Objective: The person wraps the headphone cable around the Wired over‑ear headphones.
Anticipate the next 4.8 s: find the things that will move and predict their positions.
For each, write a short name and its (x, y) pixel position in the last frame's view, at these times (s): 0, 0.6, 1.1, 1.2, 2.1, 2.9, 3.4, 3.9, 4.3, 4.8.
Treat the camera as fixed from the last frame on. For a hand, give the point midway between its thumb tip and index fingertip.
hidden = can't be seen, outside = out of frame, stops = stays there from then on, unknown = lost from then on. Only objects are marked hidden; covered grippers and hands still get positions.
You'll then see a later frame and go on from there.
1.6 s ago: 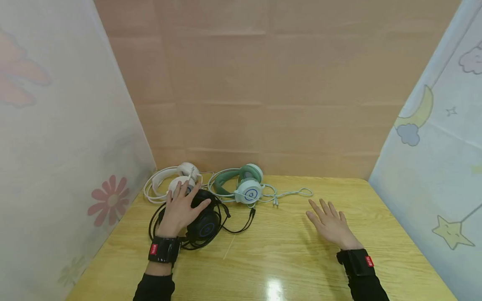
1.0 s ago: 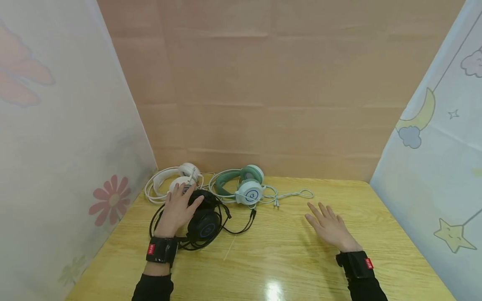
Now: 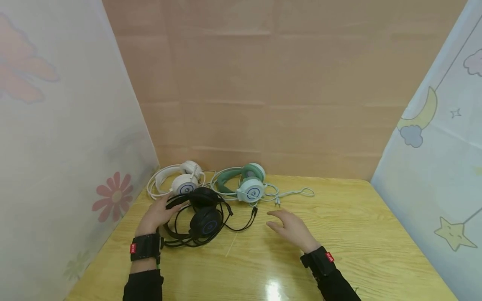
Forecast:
black wired over-ear headphones: (195, 217) (195, 216) (194, 215) (194, 215) (221, 200) (241, 193) (241, 193) (234, 185) (232, 184) (236, 181)
left hand: (176, 201) (167, 214) (163, 206) (164, 203) (197, 189) (220, 190) (216, 193) (206, 194) (207, 195) (212, 196)
right hand: (272, 221) (225, 220) (206, 225) (207, 225) (245, 211) (266, 204) (267, 202) (280, 188) (274, 194) (256, 194)

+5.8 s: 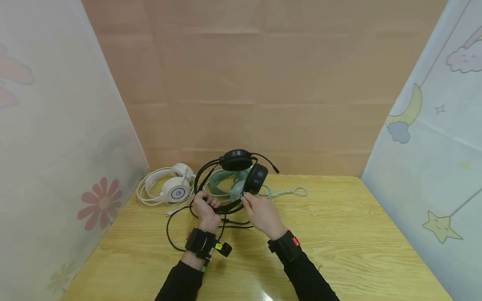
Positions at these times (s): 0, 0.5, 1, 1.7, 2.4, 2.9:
black wired over-ear headphones: (230, 181) (225, 177) (221, 170) (232, 180) (238, 193) (248, 201)
left hand: (207, 200) (202, 199) (199, 197) (206, 195) (208, 196) (225, 189)
right hand: (248, 207) (253, 204) (261, 204) (267, 189) (268, 174) (264, 170)

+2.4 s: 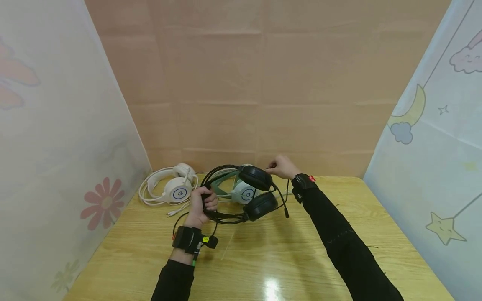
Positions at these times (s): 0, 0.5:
black wired over-ear headphones: (240, 193) (249, 201)
left hand: (210, 196) (227, 189)

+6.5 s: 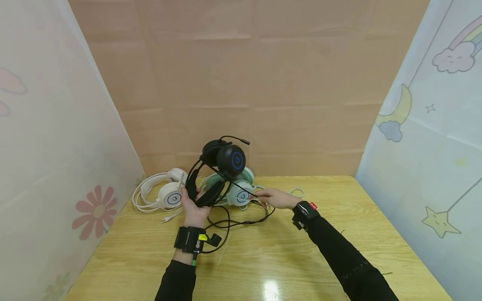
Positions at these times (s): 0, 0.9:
black wired over-ear headphones: (216, 171) (229, 171)
left hand: (190, 190) (200, 187)

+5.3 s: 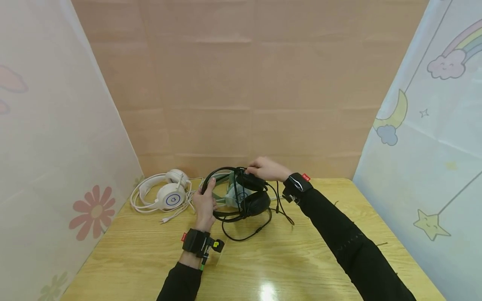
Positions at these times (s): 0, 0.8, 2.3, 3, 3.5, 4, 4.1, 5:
black wired over-ear headphones: hidden (231, 190) (219, 180) (215, 177) (215, 176) (215, 174) (217, 174) (229, 177)

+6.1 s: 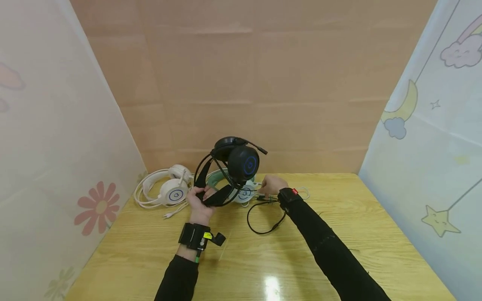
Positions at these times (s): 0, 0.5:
black wired over-ear headphones: (227, 171) (237, 186)
right hand: (264, 193) (270, 168)

